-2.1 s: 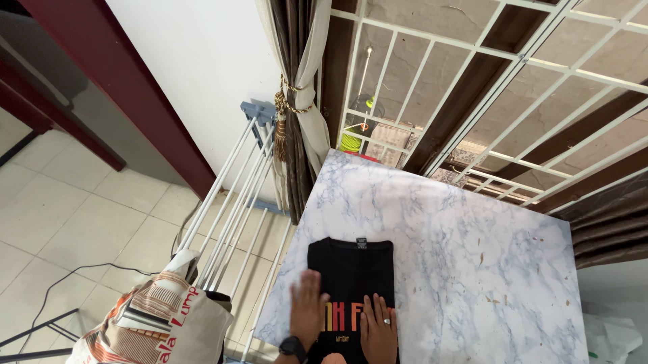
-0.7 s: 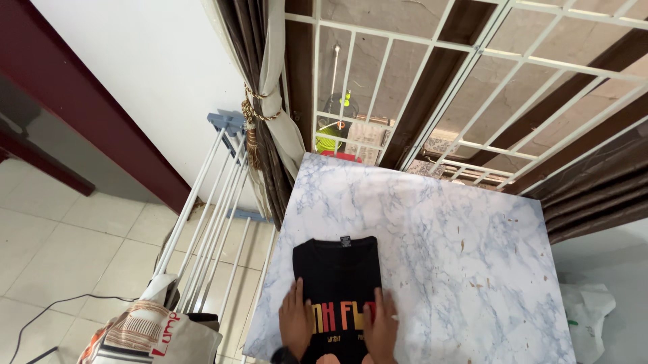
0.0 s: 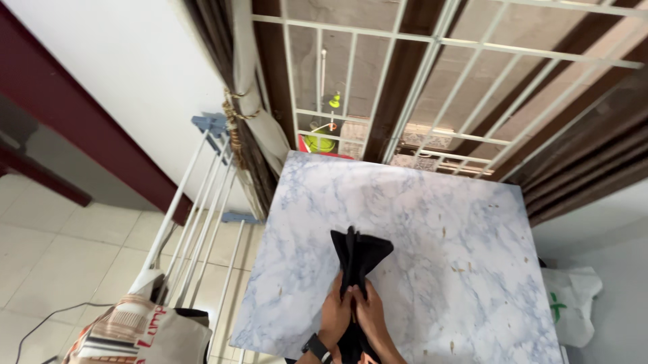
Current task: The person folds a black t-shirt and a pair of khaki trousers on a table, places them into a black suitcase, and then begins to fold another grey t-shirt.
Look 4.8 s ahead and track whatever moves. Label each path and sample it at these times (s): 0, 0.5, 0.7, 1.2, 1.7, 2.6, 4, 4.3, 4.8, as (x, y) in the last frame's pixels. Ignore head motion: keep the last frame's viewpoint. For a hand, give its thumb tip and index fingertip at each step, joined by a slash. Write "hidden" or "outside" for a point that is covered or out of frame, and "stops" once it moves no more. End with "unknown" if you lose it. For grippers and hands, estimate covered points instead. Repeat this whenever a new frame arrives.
black Pink Floyd t-shirt: (355, 273) (384, 298) (387, 295) (396, 299) (393, 302) (390, 304) (390, 306) (396, 316) (401, 316)
left hand: (349, 288)/(339, 269) (348, 317)/(336, 306) (352, 325)/(344, 314) (357, 343)/(349, 336) (348, 361)/(342, 355) (363, 296)/(354, 289) (367, 292)/(359, 283) (365, 296)/(358, 278) (371, 298)/(369, 280)
right hand: (354, 286)/(353, 279) (423, 332)/(431, 323) (422, 346)/(426, 338) (432, 348)/(428, 349) (431, 362)/outside (425, 301)/(428, 301) (423, 312)/(420, 310) (435, 334)/(433, 332) (446, 318)/(442, 316)

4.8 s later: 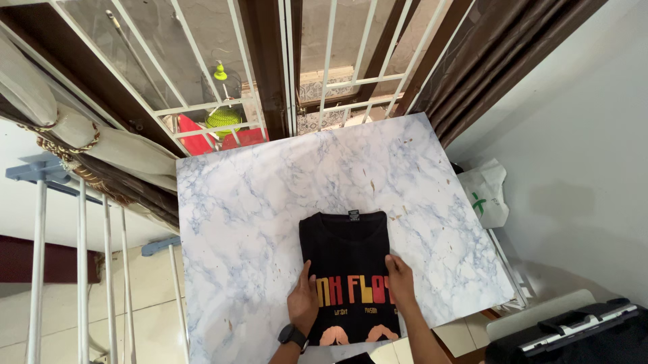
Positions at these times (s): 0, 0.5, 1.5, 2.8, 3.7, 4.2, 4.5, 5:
black Pink Floyd t-shirt: (348, 277) (348, 278) (337, 259) (336, 284) (319, 280) (320, 285) (323, 294) (320, 296)
left hand: (313, 277)/(305, 261) (312, 277)/(306, 263) (326, 273)/(310, 257) (310, 270)/(302, 265) (277, 297)/(272, 293) (289, 278)/(283, 271) (286, 280)/(282, 272) (295, 278)/(281, 272)
right hand: (387, 258)/(384, 256) (385, 253)/(386, 251) (353, 261)/(358, 251) (364, 256)/(371, 255) (356, 267)/(368, 254) (348, 292)/(348, 286) (358, 309)/(359, 301) (343, 281)/(348, 269)

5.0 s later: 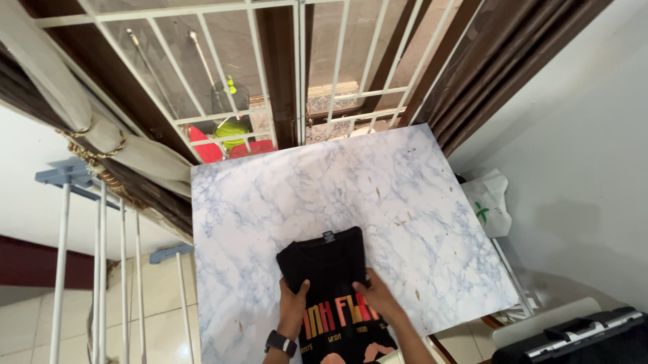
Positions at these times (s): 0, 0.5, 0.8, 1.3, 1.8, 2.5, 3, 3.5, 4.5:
black Pink Floyd t-shirt: (331, 298) (347, 278) (391, 283) (487, 343) (525, 332) (531, 344) (532, 359) (574, 339) (584, 311)
left hand: (307, 280)/(292, 275) (355, 287)/(334, 273) (402, 294)/(383, 279) (484, 337)/(470, 316) (508, 324)/(487, 306) (544, 312)/(523, 302) (548, 338)/(543, 305) (582, 314)/(578, 281) (568, 277)/(578, 255)
right hand: (354, 283)/(359, 272) (364, 299)/(363, 277) (413, 307)/(412, 290) (520, 341)/(517, 328) outside outside outside outside outside

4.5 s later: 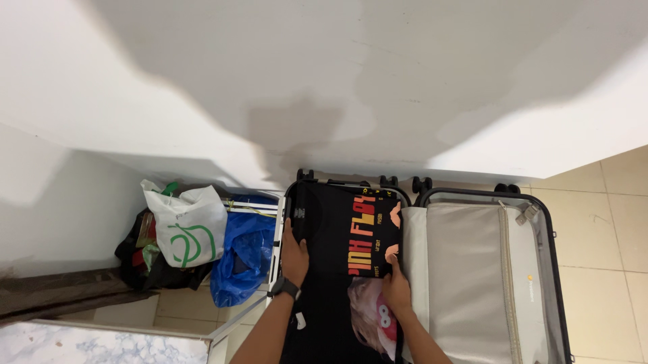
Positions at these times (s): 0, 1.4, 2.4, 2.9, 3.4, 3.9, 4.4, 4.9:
black Pink Floyd t-shirt: (344, 231) (350, 232) (355, 232) (365, 228) stops
left hand: (303, 241)/(288, 219) (335, 230)/(322, 205) (342, 257)/(329, 239) (343, 195)/(323, 176) (339, 191)/(318, 176) (348, 247)/(334, 222) (337, 297)/(327, 276) (356, 356)/(341, 315)
right hand: (388, 275)/(393, 254) (381, 243)/(396, 227) (385, 266)/(394, 248) (373, 228)/(384, 206) (373, 226)/(387, 202) (381, 245)/(403, 229) (385, 306)/(401, 285) (372, 304)/(379, 285)

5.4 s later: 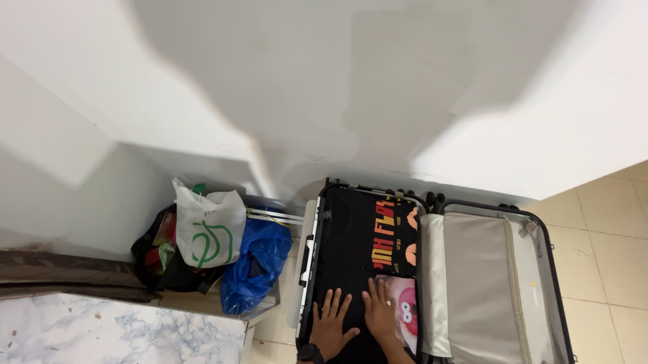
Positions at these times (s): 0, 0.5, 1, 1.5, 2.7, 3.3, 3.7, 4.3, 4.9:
left hand: (359, 332)/(348, 295) (361, 302)/(347, 274) (333, 333)/(323, 311) (336, 342)/(329, 321) outside outside outside outside outside
right hand: (363, 291)/(371, 275) (400, 291)/(412, 274) (389, 315)/(389, 291) (353, 342)/(345, 317) outside outside outside outside outside

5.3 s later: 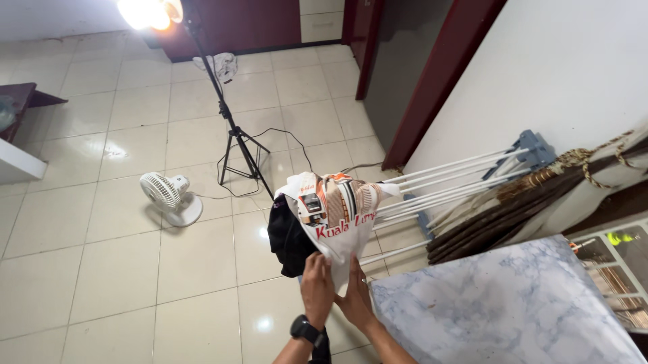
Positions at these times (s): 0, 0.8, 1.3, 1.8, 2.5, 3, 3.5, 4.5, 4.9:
white Kuala Lumpur t-shirt: (336, 214) (395, 171) (416, 201) (402, 167) (429, 203) (411, 196) stops
grey printed t-shirt: hidden (338, 186) (338, 186) (338, 186) (338, 186) (338, 186) (327, 192) (504, 363) outside
left hand: (327, 261)/(325, 258) (331, 247)/(316, 244) (329, 245)/(319, 244) (383, 219)/(374, 203) (369, 198)/(370, 190) (363, 164)/(363, 155) (329, 250)/(320, 245) outside/(461, 359) outside
right hand: (327, 290)/(355, 254) (473, 158)/(466, 158) (507, 261)/(501, 255) (478, 139)/(466, 133) (457, 259)/(447, 258) (417, 245)/(417, 239) (348, 239)/(360, 225) (525, 340)/(543, 323) outside

